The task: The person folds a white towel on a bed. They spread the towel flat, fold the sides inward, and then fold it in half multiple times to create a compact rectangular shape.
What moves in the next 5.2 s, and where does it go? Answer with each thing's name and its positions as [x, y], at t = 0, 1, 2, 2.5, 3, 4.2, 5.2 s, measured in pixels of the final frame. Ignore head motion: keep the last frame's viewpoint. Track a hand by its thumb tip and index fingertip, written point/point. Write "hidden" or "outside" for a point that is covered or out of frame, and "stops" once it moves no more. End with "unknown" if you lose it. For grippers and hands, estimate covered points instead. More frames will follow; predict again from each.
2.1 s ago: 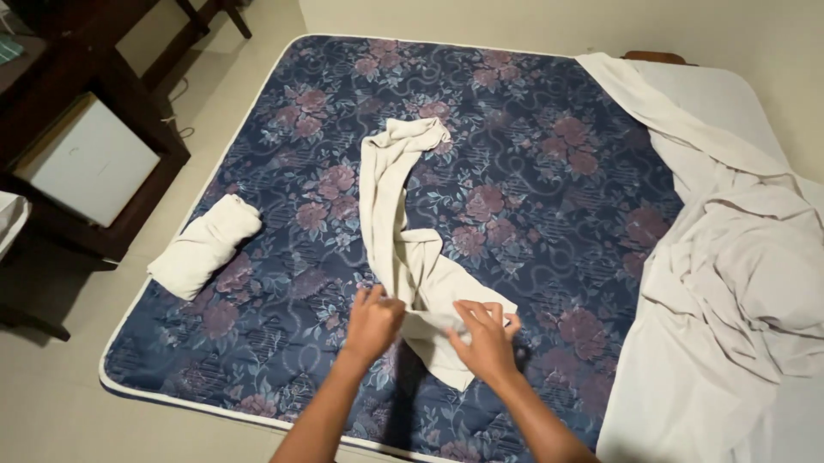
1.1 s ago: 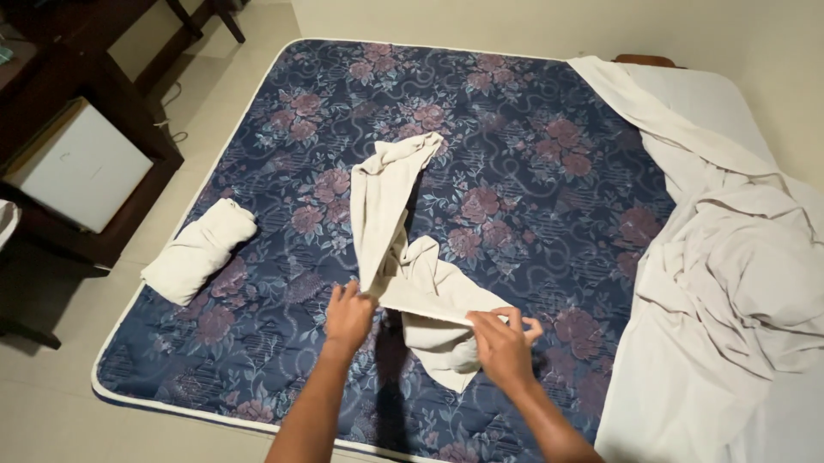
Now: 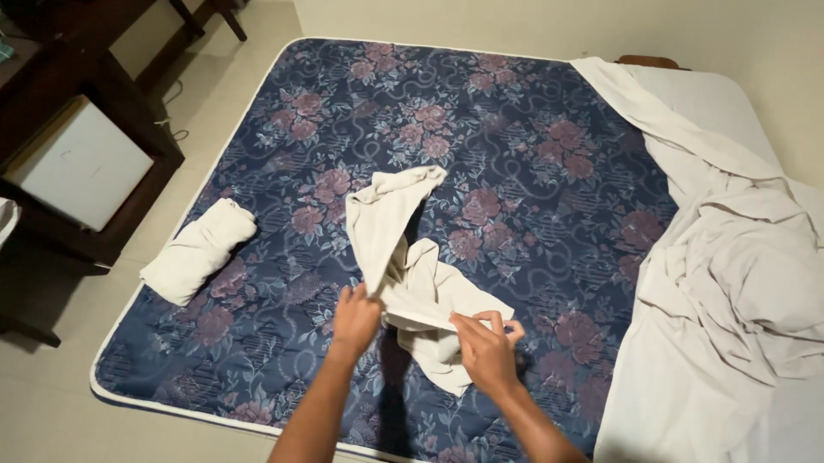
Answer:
white towel: [412, 273] [400, 272] [395, 284] [376, 288] [346, 290] [335, 294] [323, 305]
left hand: [374, 311]/[379, 311] [390, 328]/[394, 328] [358, 339]/[355, 341] [324, 337]/[323, 339] [255, 322]/[257, 325] [250, 327]/[256, 324] [251, 377]/[245, 361]
right hand: [460, 333]/[451, 321] [418, 331]/[410, 321] [375, 358]/[384, 321] [348, 347]/[341, 336] [328, 356]/[327, 345] [283, 372]/[279, 363] [290, 344]/[293, 340]

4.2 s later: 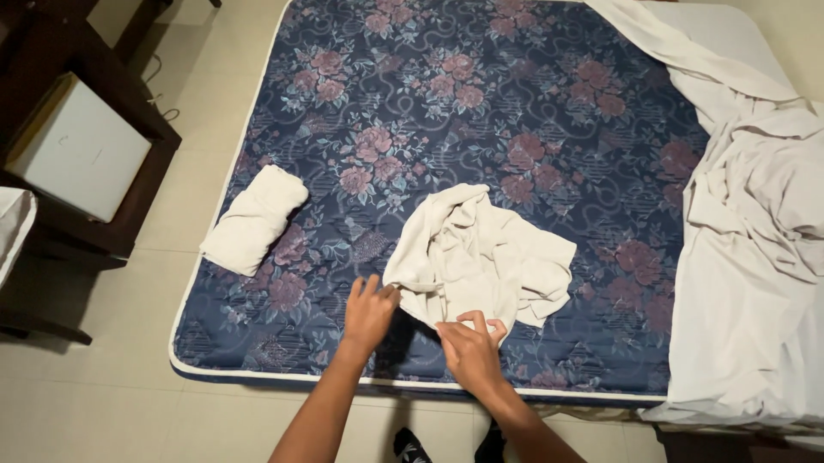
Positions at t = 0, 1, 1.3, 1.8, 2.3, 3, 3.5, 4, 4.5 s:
white towel: [474, 257] [471, 268] [485, 270] [516, 263] [507, 257] [507, 250] [524, 251] [519, 265] [514, 273]
left hand: [390, 300]/[394, 297] [416, 344]/[407, 330] [441, 326]/[438, 317] [508, 319]/[499, 321] [532, 290]/[528, 286] [544, 263]/[539, 264] [557, 281]/[556, 282] [526, 304]/[524, 297] [478, 308]/[474, 302]
right hand: [444, 336]/[437, 329] [444, 310]/[446, 305] [442, 322]/[443, 316] [517, 318]/[513, 306] [558, 292]/[557, 281] [577, 278]/[573, 270] [567, 292]/[562, 281] [537, 304]/[536, 290] [551, 308]/[551, 295]

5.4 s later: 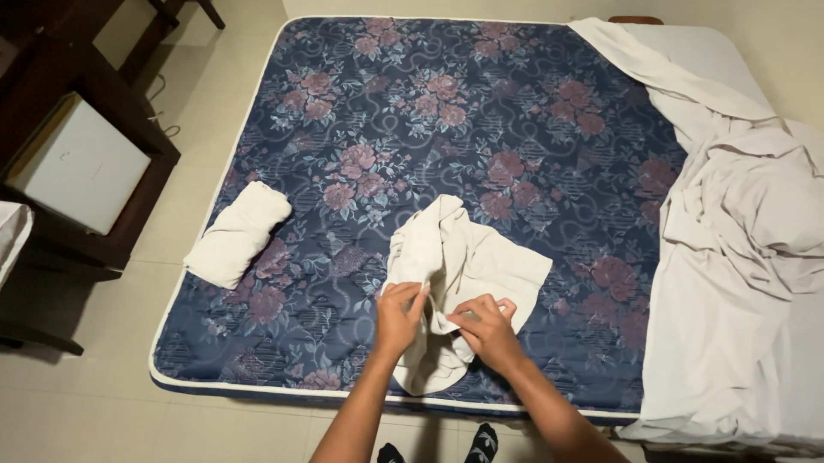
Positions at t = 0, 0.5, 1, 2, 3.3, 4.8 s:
white towel: [451, 277] [448, 279] [441, 278] [434, 276] [431, 274] [412, 260]
left hand: [425, 291]/[424, 287] [457, 326]/[456, 312] [422, 299]/[421, 293] [406, 295]/[404, 292] [435, 303]/[435, 297] [408, 281]/[405, 276]
right hand: [457, 330]/[447, 321] [460, 319]/[466, 314] [486, 309]/[483, 292] [494, 297]/[485, 290] [447, 298]/[448, 291] [428, 283]/[426, 275]

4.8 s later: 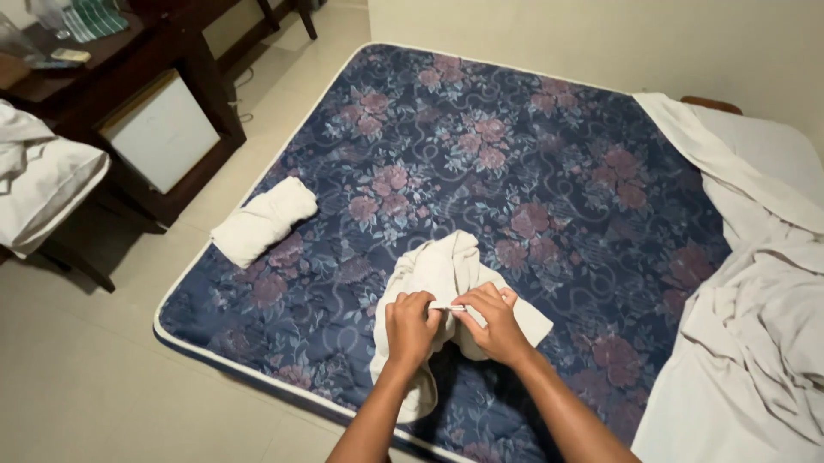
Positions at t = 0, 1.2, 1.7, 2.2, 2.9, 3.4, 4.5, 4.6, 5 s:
white towel: [444, 289] [457, 263] [457, 258] [457, 239] [454, 227] [465, 167] [446, 211] [443, 222] [439, 236]
left hand: [436, 309]/[434, 303] [323, 258]/[317, 253] [310, 245]/[310, 246] [303, 231]/[297, 234] [320, 190]/[324, 189] [357, 121]/[353, 106] [343, 230]/[340, 237] [350, 256]/[345, 252] [333, 303]/[327, 301]
right hand: [456, 314]/[455, 307] [536, 206]/[540, 201] [536, 207]/[537, 204] [555, 188]/[558, 185] [550, 175]/[553, 171] [548, 118]/[551, 115] [547, 237]/[547, 238] [539, 254]/[542, 257] [545, 296]/[550, 292]

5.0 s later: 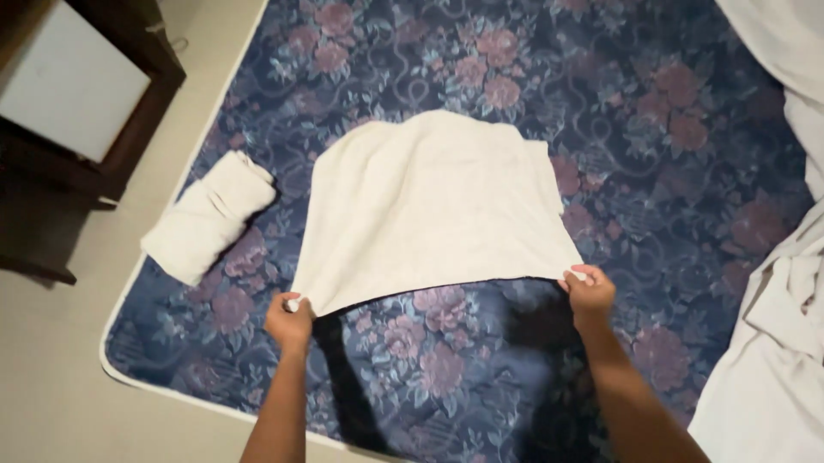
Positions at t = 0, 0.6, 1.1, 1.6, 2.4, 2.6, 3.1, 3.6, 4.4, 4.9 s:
white towel: [431, 206] [422, 225] [419, 231] [395, 239] [387, 245] [389, 243] [390, 236] [414, 228] [436, 220] [448, 221]
left hand: [305, 299]/[297, 297] [294, 328]/[283, 332] [302, 352]/[291, 323] [275, 349]/[269, 341] [254, 369]/[249, 354] [256, 373]/[250, 359] [327, 347]/[325, 326] [335, 327]/[332, 307] [399, 321]/[392, 297] [398, 316]/[398, 296]
right hand: [566, 272]/[572, 267] [557, 308]/[558, 300] [500, 330]/[500, 304] [361, 350]/[355, 326] [317, 354]/[297, 325] [331, 358]/[314, 329] [380, 333]/[364, 308] [491, 300]/[473, 279] [537, 307]/[538, 277] [560, 308]/[551, 283]

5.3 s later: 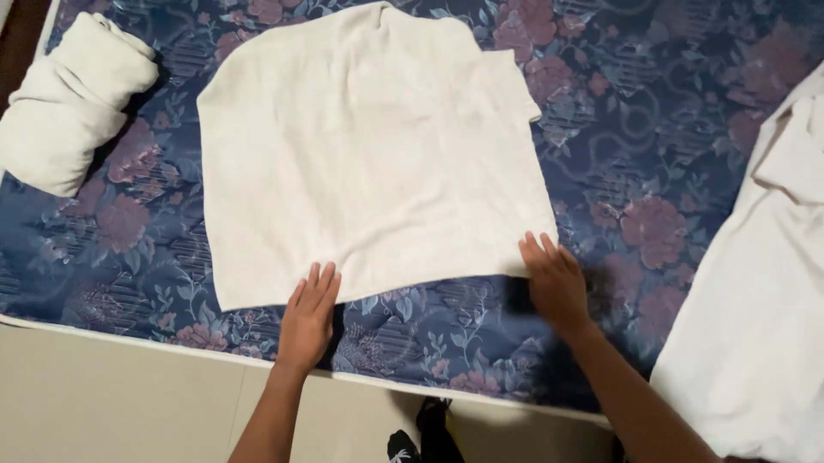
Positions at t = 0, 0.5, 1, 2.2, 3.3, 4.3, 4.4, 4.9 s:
white towel: [371, 157] [376, 192] [377, 207] [411, 208] [405, 214] [415, 198] stops
left hand: [326, 305]/[338, 274] [336, 343]/[340, 306] [375, 370]/[369, 334] [548, 321]/[554, 298] [552, 323]/[554, 298] [573, 328]/[584, 306] [573, 327]/[584, 306] [577, 325]/[589, 301]
right hand: [536, 270]/[522, 243] [536, 327]/[524, 292] [550, 353]/[563, 318] [573, 329]/[589, 292] [589, 332]/[584, 315] [588, 333]/[597, 311] stops

